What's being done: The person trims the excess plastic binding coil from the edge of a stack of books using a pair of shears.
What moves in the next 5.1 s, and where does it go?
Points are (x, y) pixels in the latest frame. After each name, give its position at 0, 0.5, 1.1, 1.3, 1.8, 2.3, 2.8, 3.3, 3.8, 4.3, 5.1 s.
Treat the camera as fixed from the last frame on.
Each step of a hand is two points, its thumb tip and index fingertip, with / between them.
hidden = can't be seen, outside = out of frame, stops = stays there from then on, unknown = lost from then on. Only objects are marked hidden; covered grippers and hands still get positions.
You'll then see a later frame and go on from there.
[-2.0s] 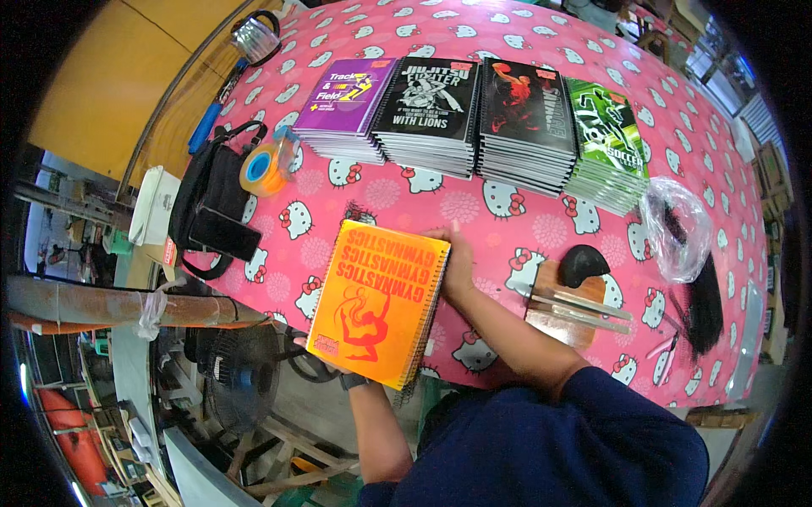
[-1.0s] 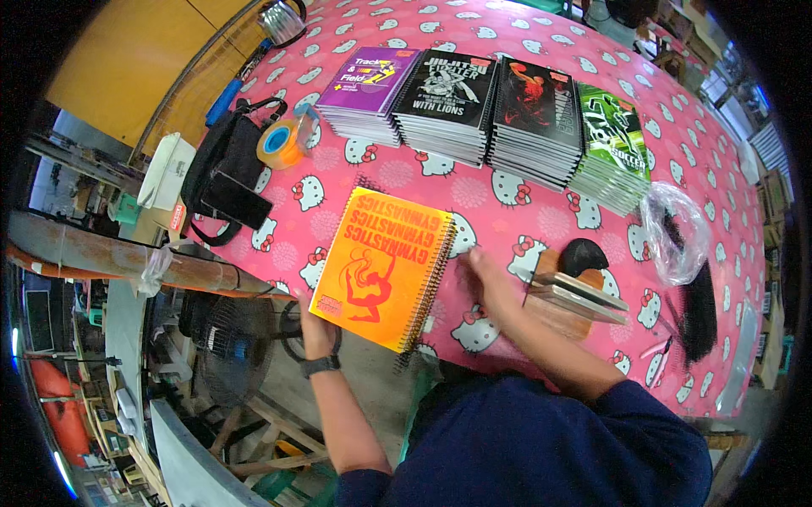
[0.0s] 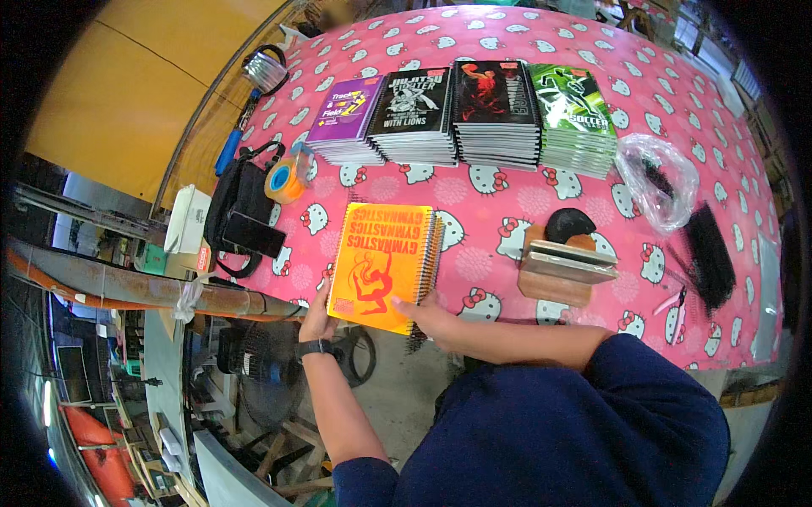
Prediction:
clear plastic bag of coil scraps: (656, 181) (656, 181) (656, 181) (656, 181) (664, 188) (757, 186) (728, 211) (727, 213) (727, 200) (723, 196) (722, 227)
bundle of black binding coils: (709, 257) (709, 257) (709, 257) (709, 257) (709, 257) (709, 257) (709, 257) (709, 257) (702, 257) (707, 304) (718, 314)
pink-handled shears: (672, 312) (672, 312) (672, 312) (672, 312) (672, 312) (672, 312) (676, 303) (679, 294) (677, 302) (673, 310) (673, 310)
left hand: (316, 278)/(345, 276) (355, 314)/(374, 291) (348, 305)/(374, 283) (324, 356)/(329, 342) (394, 328)/(361, 311) (625, 271)/(616, 245) (684, 313)/(690, 285) (675, 298)/(679, 274) (681, 291)/(682, 287) (682, 342)/(686, 336) (705, 284)/(709, 249)
right hand: (392, 298)/(433, 291) (397, 196)/(406, 193) (378, 228)/(391, 236) (402, 179)/(399, 150) (658, 185)/(658, 171) (762, 171)/(763, 159) (708, 230)/(712, 217) (734, 249)/(739, 249) (700, 249)/(704, 234) (732, 234)/(729, 233) (714, 221)/(710, 218)

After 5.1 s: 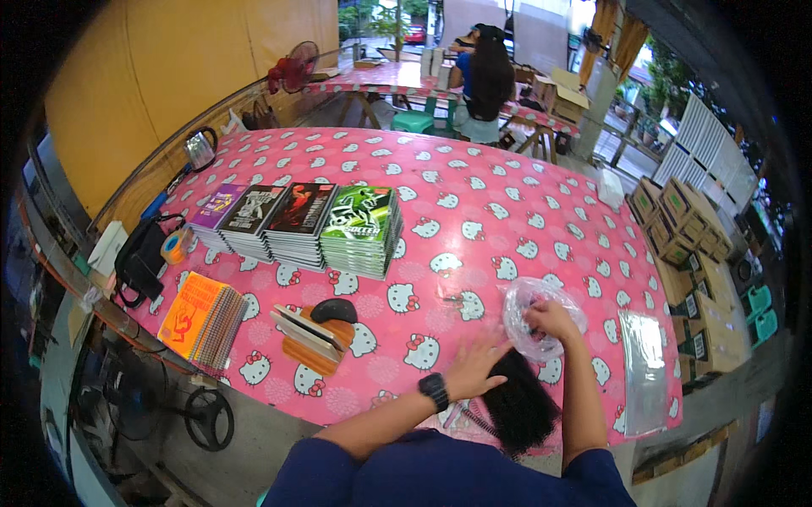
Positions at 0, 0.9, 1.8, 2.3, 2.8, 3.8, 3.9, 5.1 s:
clear plastic bag of coil scraps: (542, 317) (541, 314) (541, 314) (541, 314) (541, 314) (541, 314) (541, 314) (414, 297)
pink-handled shears: (454, 414) (454, 414) (454, 414) (447, 402) (440, 389) (431, 365) (425, 365) (412, 369)
left hand: (503, 374)/(504, 339) (343, 252)/(349, 273) (362, 250)/(367, 257) (262, 410)/(258, 401) (185, 394)/(188, 388) (216, 371)/(209, 365) (216, 369)/(209, 362) (211, 367)/(206, 368)
right hand: (524, 312)/(527, 311) (397, 198)/(393, 202) (424, 211)/(414, 214) (359, 336)/(352, 314) (433, 400)/(442, 380) (418, 376)/(430, 368) (415, 374)/(429, 367) (409, 287)/(418, 281)

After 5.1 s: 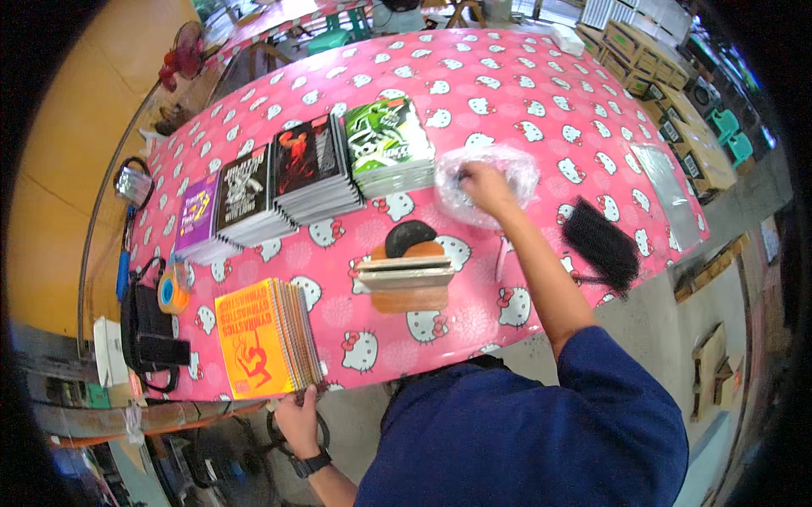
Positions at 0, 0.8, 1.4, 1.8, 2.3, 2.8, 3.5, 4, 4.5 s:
pink-handled shears: (504, 257) (456, 260) (325, 353) (324, 346) (313, 377) (311, 379) (315, 378) (321, 374) (323, 376)
right hand: (460, 180)/(462, 172) (511, 244)/(448, 232) (342, 371)/(318, 357) (317, 352)/(306, 347) (331, 382)/(320, 362) (331, 376)/(316, 358) (339, 380)/(320, 360) (340, 378)/(334, 361) (343, 380)/(337, 363)

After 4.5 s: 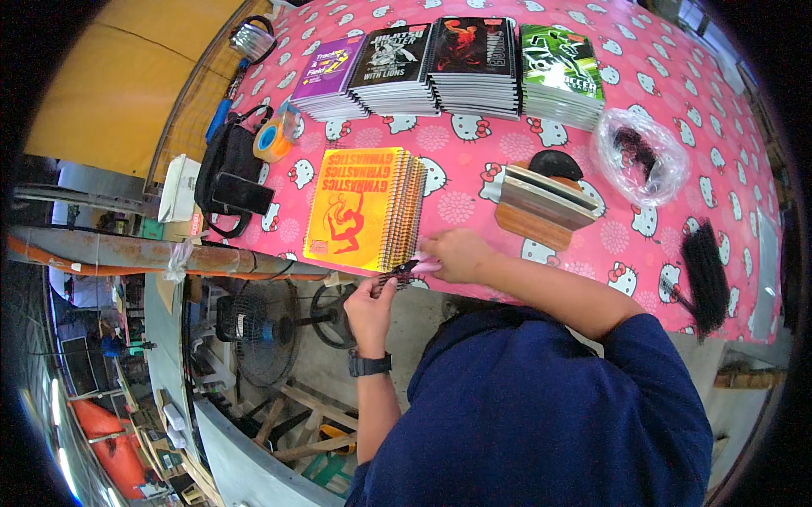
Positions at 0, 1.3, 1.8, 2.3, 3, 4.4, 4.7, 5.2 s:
pink-handled shears: (415, 266) (418, 265) (421, 263) (425, 261) (423, 266) (469, 203) (555, 269) (545, 254)
left hand: (392, 281)/(384, 280) (403, 277)/(390, 281) (405, 275)/(388, 285) (403, 276)/(385, 284) (402, 274)/(385, 286) (448, 247)/(453, 248) (630, 140)/(621, 121) (312, 282)/(308, 276)
right hand: (433, 279)/(434, 259) (436, 267)/(434, 247) (437, 267)/(435, 246) (446, 272)/(436, 248) (441, 269)/(440, 254) (451, 225)/(452, 215) (545, 289)/(543, 276) (531, 269)/(524, 262)

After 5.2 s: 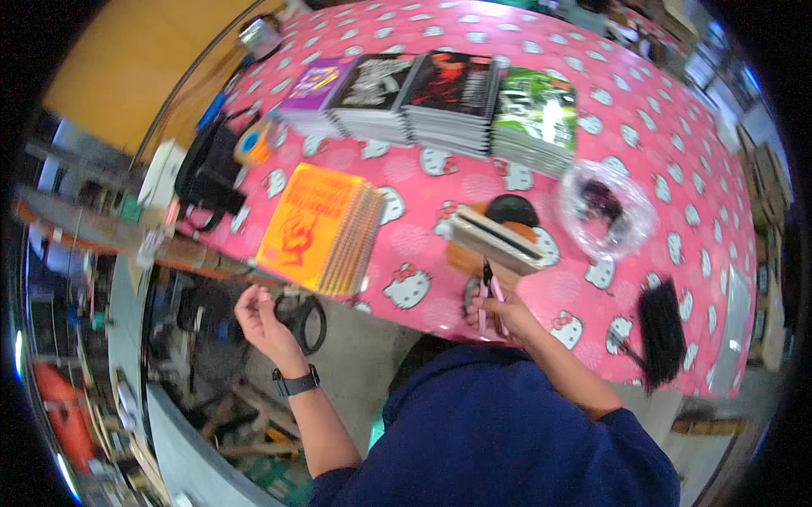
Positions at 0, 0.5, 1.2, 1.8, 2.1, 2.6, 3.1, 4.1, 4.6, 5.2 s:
pink-handled shears: (488, 294) (384, 282) (389, 286) (386, 286) (383, 287) (377, 286) (387, 292) (509, 316) (401, 270) (400, 285)
left hand: (261, 295)/(259, 289) (366, 298)/(353, 293) (367, 300)/(358, 298) (365, 299)/(358, 298) (365, 298)/(358, 300) (361, 298)/(355, 297) (363, 294)/(355, 301) (397, 231)/(375, 208) (273, 286)/(296, 277) (269, 275)/(295, 262)
right hand: (472, 308)/(468, 299) (396, 286)/(396, 270) (404, 293)/(397, 273) (401, 293)/(398, 273) (398, 294)/(396, 273) (395, 289)/(392, 273) (396, 306)/(410, 288) (505, 330)/(495, 321) (387, 264)/(383, 273) (392, 276)/(381, 276)

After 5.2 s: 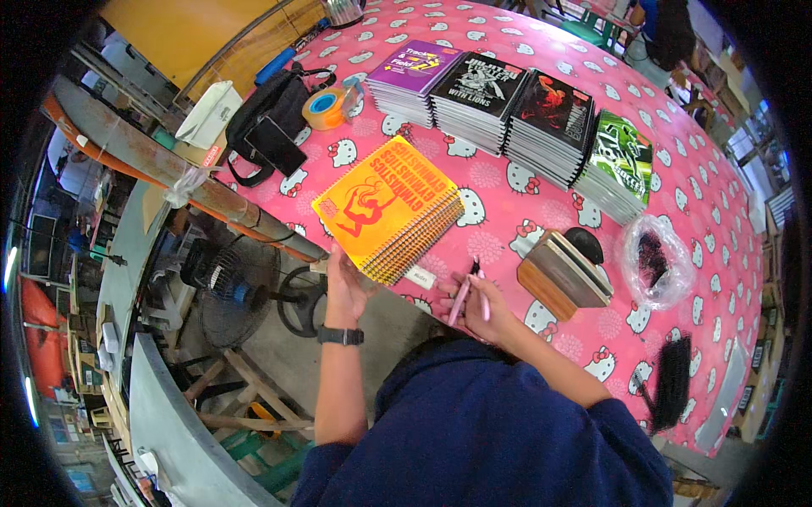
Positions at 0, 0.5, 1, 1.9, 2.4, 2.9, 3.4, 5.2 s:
stack of orange gymnastics notebooks: (387, 208) (391, 208) (398, 231) stops
pink-handled shears: (471, 290) (477, 216) (479, 257) (524, 299) (522, 282) (521, 280) (515, 278) (482, 336)
left hand: (332, 245)/(360, 238) (346, 269)/(372, 257) (333, 285)/(347, 269) (417, 324)/(402, 318) (427, 370)/(417, 362) (452, 376)/(425, 366) (460, 381)/(434, 362) (357, 259)/(381, 256)
right hand: (469, 280)/(450, 277) (463, 219)/(460, 206) (464, 257)/(461, 247) (512, 304)/(514, 280) (514, 284)/(514, 276) (513, 282)/(511, 270) (511, 282)/(506, 274) (495, 330)/(475, 316)

